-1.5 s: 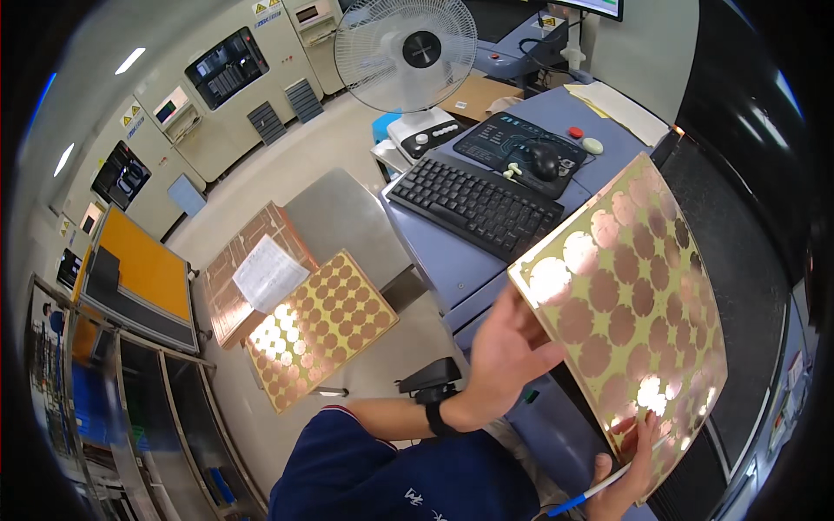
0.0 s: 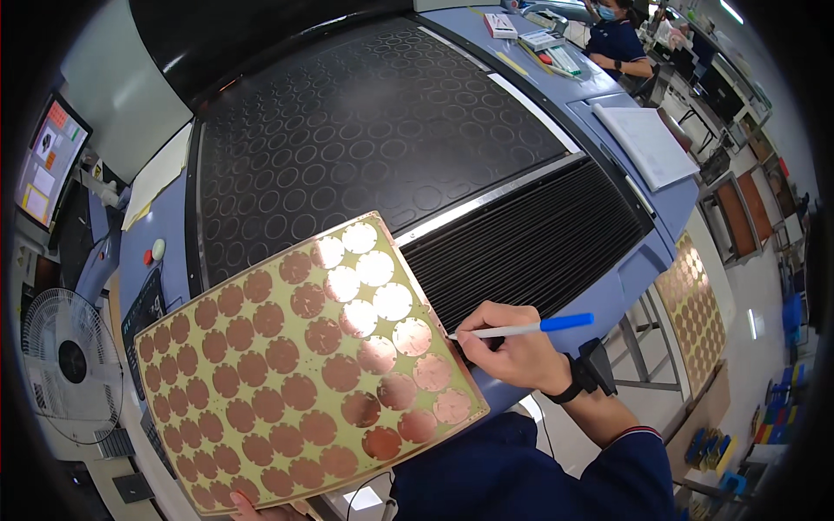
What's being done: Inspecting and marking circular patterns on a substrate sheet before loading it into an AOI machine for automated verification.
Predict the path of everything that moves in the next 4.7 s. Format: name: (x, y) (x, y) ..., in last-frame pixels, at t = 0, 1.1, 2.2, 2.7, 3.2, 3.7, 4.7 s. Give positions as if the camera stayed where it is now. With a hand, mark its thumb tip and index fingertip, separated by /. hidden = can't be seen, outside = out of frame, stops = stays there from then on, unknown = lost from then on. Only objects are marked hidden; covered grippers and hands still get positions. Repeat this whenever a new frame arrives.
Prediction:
yellow-green sheet with copper circles: (692, 313) (692, 313) (692, 313) (706, 318) (754, 289) hidden (598, 22)
white pen with blue cap: (521, 328) (571, 299) (662, 338) (652, 365) (720, 350) (759, 398) (573, 375)
right hand: (466, 339)/(466, 335) (543, 292)/(533, 293) (671, 333)/(685, 333) (663, 360)/(673, 349) (734, 351)/(738, 344) (774, 325)/(775, 324) (534, 292)/(522, 302)

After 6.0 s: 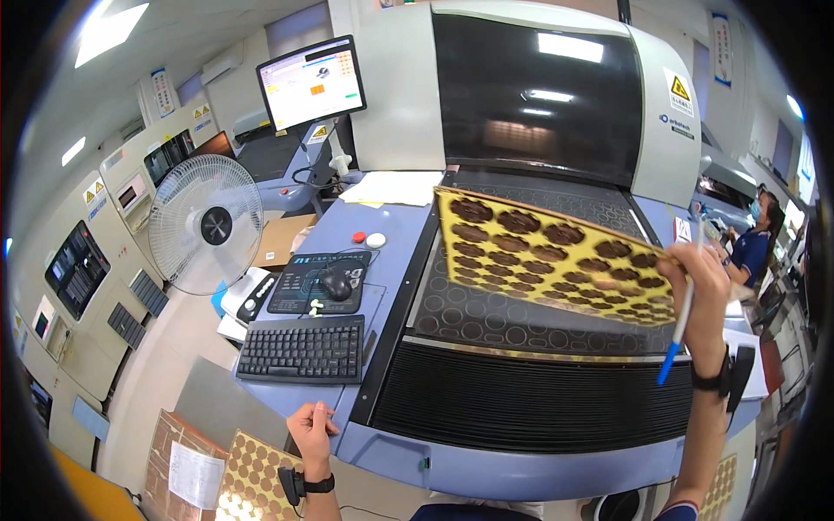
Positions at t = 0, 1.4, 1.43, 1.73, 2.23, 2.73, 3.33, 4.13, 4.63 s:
yellow-green sheet with copper circles: (560, 258) (529, 297) (530, 296) (537, 296) stops
white pen with blue cap: (679, 328) (517, 383) (517, 383) (510, 383) (506, 376) (461, 343) (480, 348) stops
left hand: (318, 402)/(330, 417) (295, 380)/(287, 371) (292, 378)/(283, 367) (389, 387)/(386, 374) (500, 392)/(493, 394) (466, 352)/(459, 366) (484, 362)/(472, 371) stops
right hand: (665, 265)/(671, 254) (501, 381)/(514, 344) (501, 381)/(514, 344) (500, 375)/(507, 343) (512, 374)/(513, 335) (496, 469)/(504, 447) outside/(475, 516) outside outside

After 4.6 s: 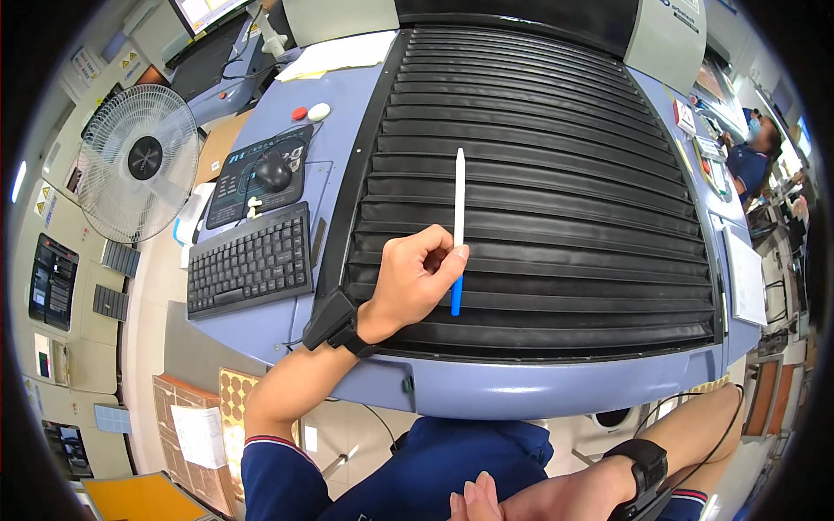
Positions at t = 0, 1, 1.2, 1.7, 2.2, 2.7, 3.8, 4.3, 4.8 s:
right hand: outside/(466, 503) outside/(472, 501) outside/(470, 497) outside/(484, 504) outside/(488, 502) outside/(485, 500) outside/(499, 507) outside/(499, 510) (510, 381)/(510, 398)

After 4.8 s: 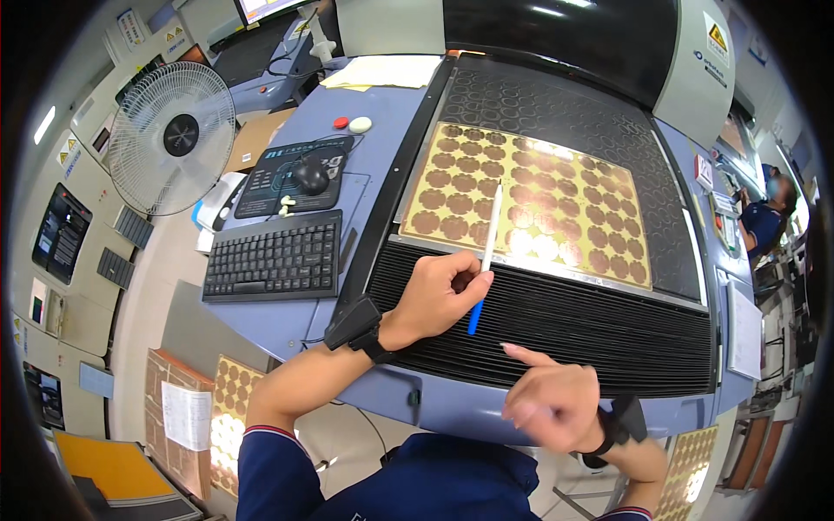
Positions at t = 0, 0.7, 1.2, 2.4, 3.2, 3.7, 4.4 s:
yellow-green sheet with copper circles: (532, 199) (532, 199) (532, 199) (521, 200) (624, 122) (527, 196) (550, 192)
white pen with blue cap: (487, 258) (492, 261) (494, 263) (604, 271) (610, 276) (615, 281) (580, 306)
left hand: (489, 275)/(474, 284) (493, 281)/(480, 286) (497, 281)/(483, 285) (466, 239)/(433, 196) (504, 258)/(494, 195) (473, 257)/(461, 217) (453, 266)/(429, 225)
right hand: (519, 399)/(515, 416) (575, 380)/(545, 417) (521, 429)/(515, 408) (588, 249)/(596, 233) (688, 186)/(676, 165) (575, 264)/(551, 266) (554, 298)/(572, 266)

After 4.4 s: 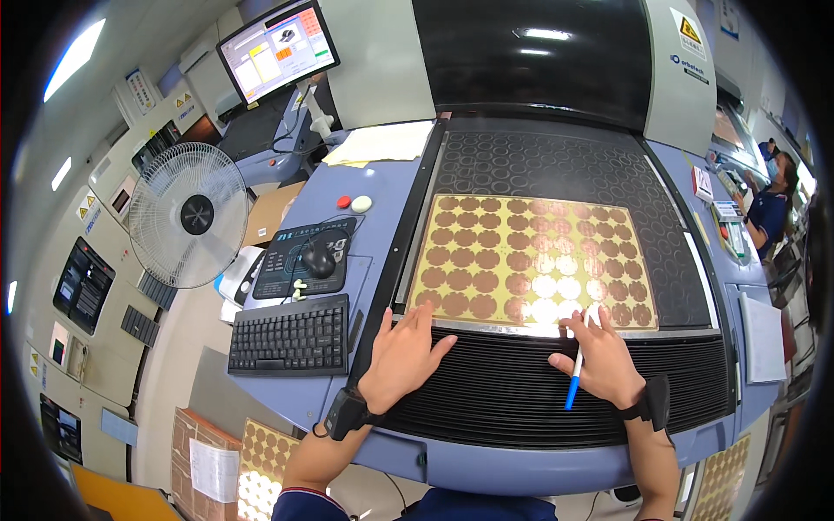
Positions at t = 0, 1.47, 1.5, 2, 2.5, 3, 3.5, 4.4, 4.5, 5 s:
yellow-green sheet with copper circles: (534, 260) (554, 222) stops
white pen with blue cap: (579, 362) (519, 337) (521, 334) (485, 325) (503, 342) (500, 338) (500, 340) (501, 339) (502, 339) (508, 338)
left hand: (452, 339)/(427, 302) (505, 375)/(499, 359) (506, 372)/(499, 361) (481, 355)/(473, 364) (489, 388)/(479, 390) (489, 383)/(477, 385) (488, 382)/(479, 385) (489, 381)/(480, 382) (489, 381)/(481, 381) (496, 380)/(486, 380)
right hand: (551, 359)/(569, 323) (516, 333)/(525, 281) (517, 333)/(526, 279) (512, 372)/(503, 354) (543, 365)/(529, 350) (526, 380)/(512, 371) (522, 385)/(507, 376) (517, 387)/(504, 378) (517, 387)/(504, 379) (521, 382)/(512, 353)

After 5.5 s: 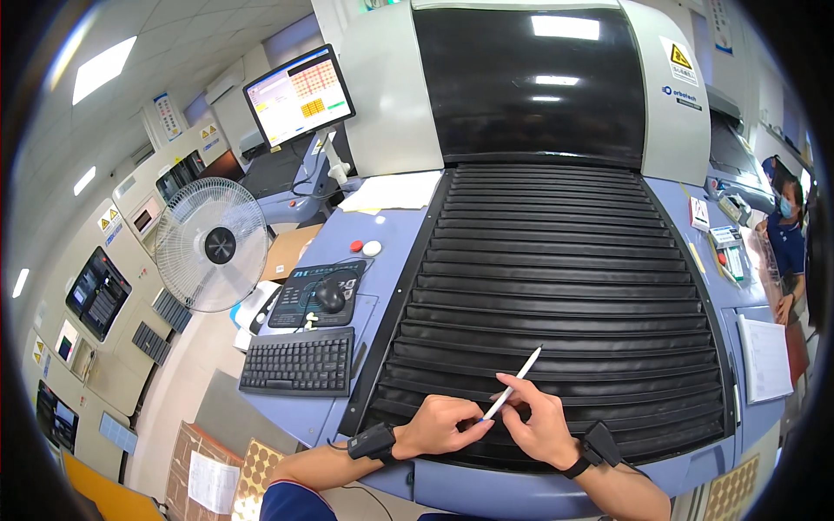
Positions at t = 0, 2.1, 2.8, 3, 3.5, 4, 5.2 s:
yellow-green sheet with copper circles: (523, 298) (523, 298) (523, 298) (523, 298) (523, 298) (523, 298) (417, 384)
white pen with blue cap: (509, 387) (509, 391) (515, 397) (512, 404) (514, 406) (516, 415) (616, 440)
left hand: (490, 424)/(479, 422) (487, 428)/(479, 424) (492, 434)/(481, 429) (494, 439)/(479, 436) (496, 441)/(482, 438) (500, 432)/(486, 422) (391, 447)/(386, 418)

